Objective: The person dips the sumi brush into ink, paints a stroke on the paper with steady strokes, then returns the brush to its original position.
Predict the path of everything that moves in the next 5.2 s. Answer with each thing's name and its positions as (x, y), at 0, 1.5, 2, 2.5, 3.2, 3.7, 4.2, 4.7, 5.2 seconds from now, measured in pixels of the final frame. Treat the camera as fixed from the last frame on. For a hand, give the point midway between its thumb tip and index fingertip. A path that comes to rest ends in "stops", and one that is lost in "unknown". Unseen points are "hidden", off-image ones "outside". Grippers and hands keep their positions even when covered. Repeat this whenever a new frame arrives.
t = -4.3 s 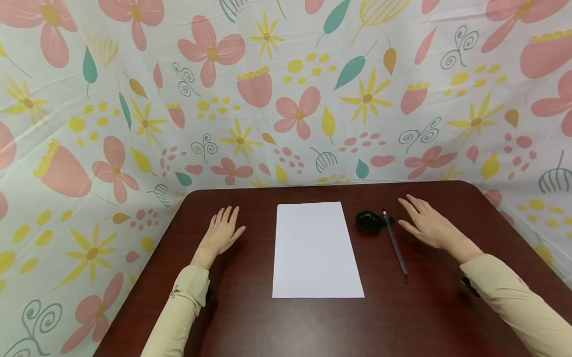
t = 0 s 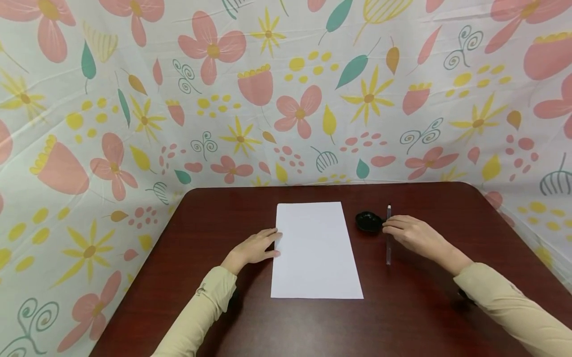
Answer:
dark thin sumi brush: (389, 234) (389, 199) (396, 195) (397, 201) (394, 198) (404, 195) (407, 193) (403, 193) (396, 189)
right hand: (396, 230) (395, 205) (397, 202) (397, 206) (395, 207) (407, 198) (411, 196) (407, 194) (399, 191)

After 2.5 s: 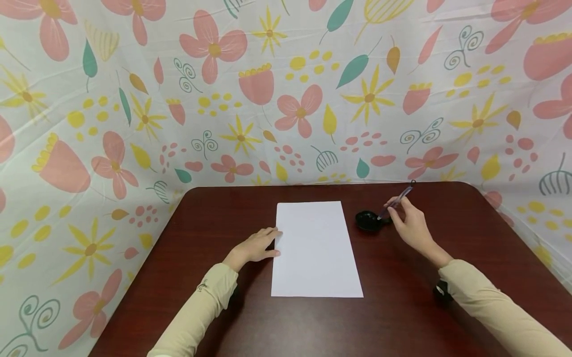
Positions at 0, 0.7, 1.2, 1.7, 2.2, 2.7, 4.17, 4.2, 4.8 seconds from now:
dark thin sumi brush: (397, 200) (394, 198) (404, 195) (407, 193) (403, 192) (396, 188) (375, 187) (375, 187) (366, 185)
right hand: (397, 205) (395, 206) (407, 197) (411, 195) (408, 193) (399, 190) (379, 189) (379, 189) (371, 189)

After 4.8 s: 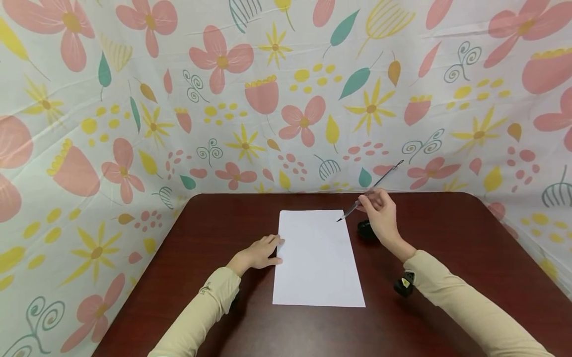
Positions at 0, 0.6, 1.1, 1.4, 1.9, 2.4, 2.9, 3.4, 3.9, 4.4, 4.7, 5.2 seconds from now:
dark thin sumi brush: (368, 192) (363, 191) (359, 191) (355, 191) (349, 192) (341, 194) (337, 196) (332, 200) (327, 201) (323, 203) (318, 204) (315, 207)
right hand: (372, 196) (366, 195) (362, 196) (359, 196) (353, 198) (347, 200) (341, 202) (337, 205) (331, 207) (326, 210) (324, 211) (320, 213)

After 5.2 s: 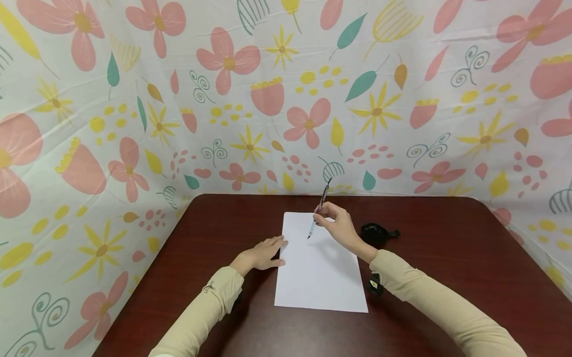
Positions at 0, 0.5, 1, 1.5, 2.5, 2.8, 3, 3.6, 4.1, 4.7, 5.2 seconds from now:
dark thin sumi brush: (319, 209) (316, 210) (315, 212) (312, 216) (311, 217) (311, 217) (312, 217) (320, 215) (325, 215) (332, 213) (334, 213)
right hand: (324, 215) (321, 217) (319, 217) (316, 220) (315, 224) (315, 223) (317, 223) (324, 222) (329, 221) (337, 220) (340, 220)

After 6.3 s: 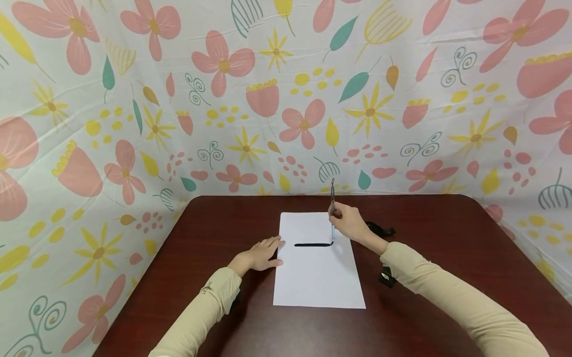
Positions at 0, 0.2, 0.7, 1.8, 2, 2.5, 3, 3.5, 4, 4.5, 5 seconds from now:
dark thin sumi brush: (333, 210) (335, 208) (338, 207) (350, 204) (354, 204) (362, 203) (368, 202) (371, 206) (369, 219) (374, 228) hidden
right hand: (338, 216) (340, 213) (344, 210) (352, 208) (356, 208) (363, 206) (369, 204) (373, 209) (375, 220) (381, 226) unknown

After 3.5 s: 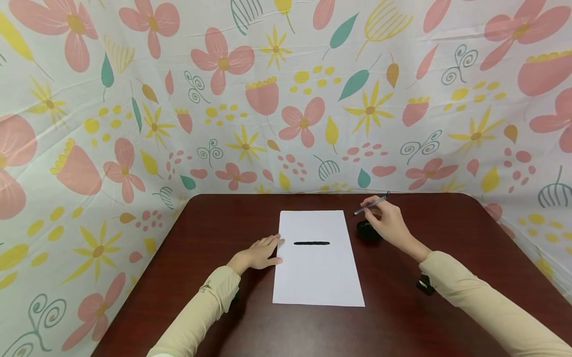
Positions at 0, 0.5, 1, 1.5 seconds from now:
dark thin sumi brush: (371, 204) (369, 218) (374, 226) hidden
right hand: (373, 208) (375, 219) (380, 225) unknown

